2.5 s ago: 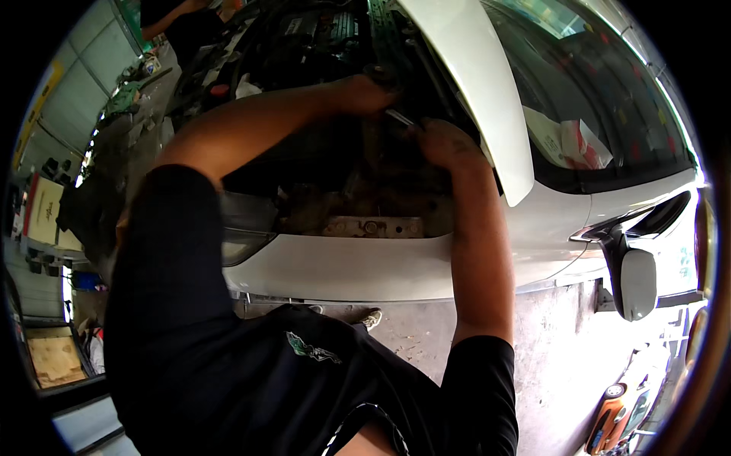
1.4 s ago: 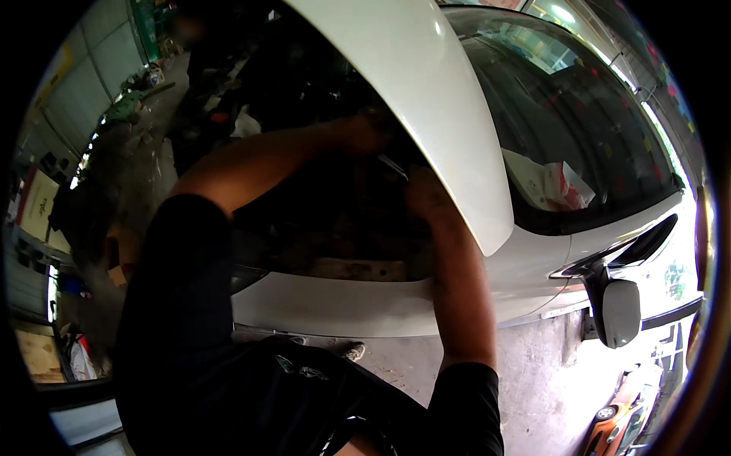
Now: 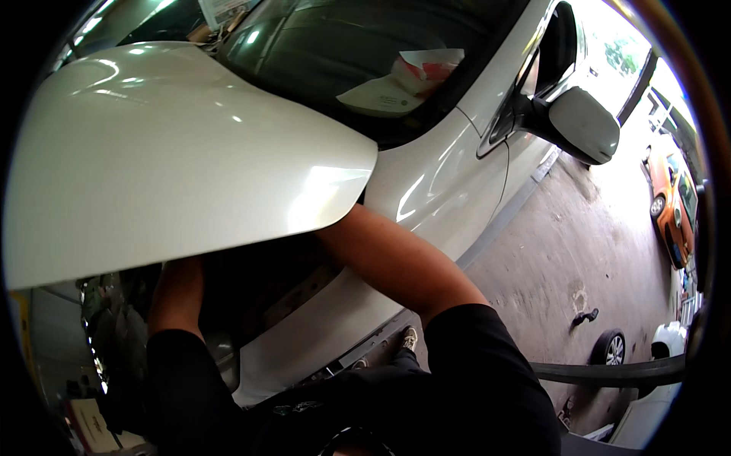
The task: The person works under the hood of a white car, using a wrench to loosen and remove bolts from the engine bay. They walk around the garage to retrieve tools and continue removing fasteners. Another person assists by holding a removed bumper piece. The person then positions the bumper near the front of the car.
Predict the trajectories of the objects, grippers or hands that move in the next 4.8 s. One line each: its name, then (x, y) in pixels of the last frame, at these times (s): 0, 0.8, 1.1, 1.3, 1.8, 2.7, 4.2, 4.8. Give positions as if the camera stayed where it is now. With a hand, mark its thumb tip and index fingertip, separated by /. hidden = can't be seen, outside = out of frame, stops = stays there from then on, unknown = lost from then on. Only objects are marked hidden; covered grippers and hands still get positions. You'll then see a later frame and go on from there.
chrome ratchet wrench with black grip: hidden (273, 201) (280, 178) (268, 194) (278, 208) (285, 217) hidden (271, 203)
left hand: (215, 208)/(216, 190) (262, 224)/(258, 215) (267, 167)/(266, 155) (253, 197)/(251, 182) (267, 234)/(264, 220) (278, 249)/(274, 242) (263, 176)/(263, 159) (255, 219)/(255, 204)
right hand: (272, 199)/(269, 195) (302, 196)/(304, 192) (291, 194)/(307, 184) (273, 207)/(296, 198) (300, 197)/(296, 190) (293, 209)/(291, 199) (276, 191)/(288, 176) (274, 188)/(286, 170)

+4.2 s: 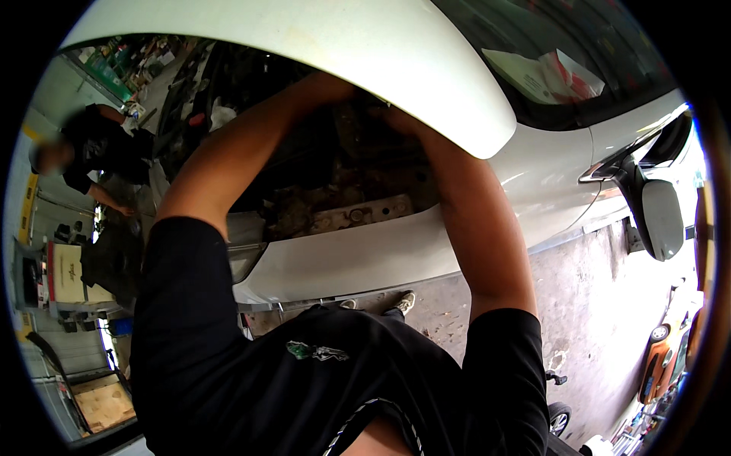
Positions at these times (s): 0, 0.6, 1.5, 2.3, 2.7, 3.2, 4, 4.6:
chrome ratchet wrench with black grip: hidden (365, 109) (361, 115) (381, 102) (378, 95) (389, 122) (374, 110) (366, 116)
left hand: (365, 82)/(372, 67) (339, 117)/(345, 103) (339, 131)/(336, 121) (360, 109)/(352, 100) (357, 95)/(354, 92) (363, 147)/(356, 145) (348, 119)/(348, 111) (339, 133)/(335, 135)
right hand: (380, 101)/(396, 93) (379, 96)/(398, 87) (369, 109)/(396, 101) (385, 109)/(413, 109) (386, 109)/(410, 105) (416, 118)/(416, 115) (403, 100)/(406, 96) (396, 115)/(399, 114)

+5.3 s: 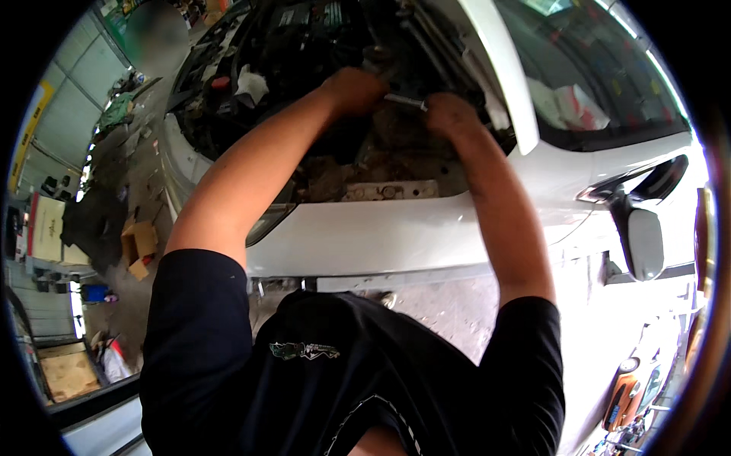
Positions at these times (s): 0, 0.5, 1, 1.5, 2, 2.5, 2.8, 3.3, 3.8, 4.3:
chrome ratchet wrench with black grip: (401, 99) (401, 73) (383, 71) (378, 78) (367, 77) (372, 73) (386, 59) (401, 77) (397, 85) (410, 77)
left hand: (379, 105)/(376, 94) (384, 79)/(380, 58) (365, 86)/(367, 73) (355, 88)/(351, 91) (347, 84)/(343, 87) (355, 83)/(350, 82) (379, 70)/(370, 64) (388, 85)/(384, 84) (392, 89)/(384, 92) (403, 84)/(393, 81)
right hand: (430, 117)/(432, 116) (427, 68)/(433, 56) (401, 68)/(402, 64) (389, 78)/(394, 72) (364, 80)/(370, 66) (371, 82)/(374, 58) (387, 67)/(405, 54) (401, 80)/(419, 74) (413, 81)/(419, 85) (422, 64)/(425, 62)

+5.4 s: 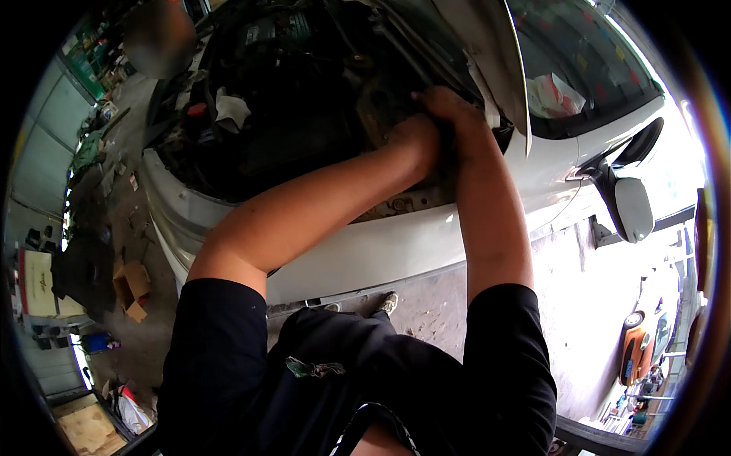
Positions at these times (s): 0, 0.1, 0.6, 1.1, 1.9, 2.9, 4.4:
chrome ratchet wrench with black grip: hidden hidden hidden hidden (365, 113) (377, 109) (385, 108)
left hand: (418, 143)/(413, 141) (420, 146)/(416, 141) (416, 136)/(414, 135) (412, 127)/(409, 126) (364, 130)/(354, 122) (368, 131)/(361, 130) (375, 115)/(364, 109)
right hand: (411, 94)/(423, 101) (411, 95)/(422, 101) (406, 97)/(413, 99) (407, 88)/(416, 90) (371, 92)/(373, 90) (379, 84)/(380, 83) (408, 107)/(409, 110)

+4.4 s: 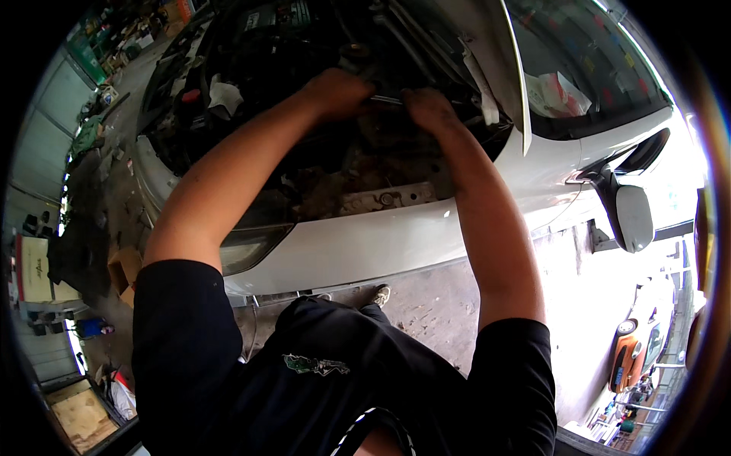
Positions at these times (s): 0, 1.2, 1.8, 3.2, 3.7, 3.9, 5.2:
chrome ratchet wrench with black grip: (384, 99) (327, 338) (274, 394) hidden hidden hidden (106, 328)
left hand: (372, 106)/(362, 100) (341, 349)/(343, 359) (319, 442)/(324, 441) outside outside outside (98, 345)/(100, 347)
right hand: (408, 100)/(409, 102) (307, 315)/(298, 306) (256, 401)/(255, 397) outside (212, 438)/(214, 434) (202, 439)/(204, 434) (103, 332)/(107, 326)

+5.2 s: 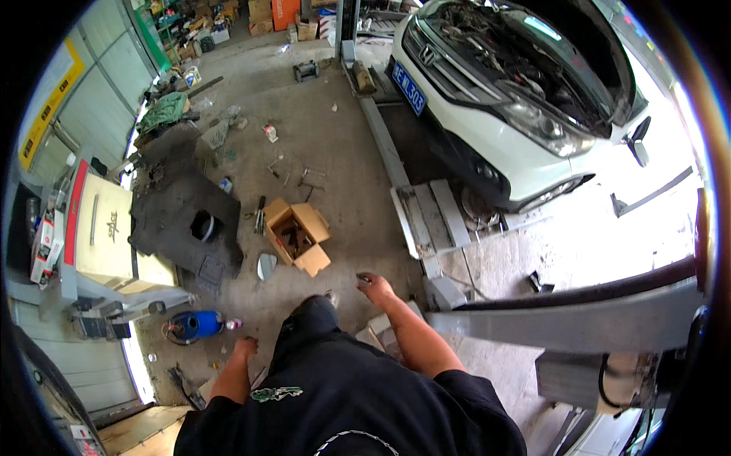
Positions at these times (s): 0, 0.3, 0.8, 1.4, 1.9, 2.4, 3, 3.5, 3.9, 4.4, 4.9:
chrome ratchet wrench with black grip: (364, 278) (373, 242) (364, 138) (334, 65) (347, 23) (373, 8) (454, 6) (452, 21) (450, 20) stops
left hand: (258, 341)/(259, 344) (273, 296)/(272, 298) (349, 134)/(350, 130) (340, 63)/(336, 69) (350, 24)/(346, 28) (368, 1)/(366, 7) outside outside outside outside/(447, 1) outside/(448, 2)
right hand: (358, 286)/(360, 277) (366, 246)/(369, 238) (363, 135)/(366, 138) (329, 55)/(336, 66) (352, 18)/(351, 26) (375, 7)/(377, 15) (443, 7)/(441, 8) (444, 20)/(441, 21) (441, 19)/(438, 19) stops

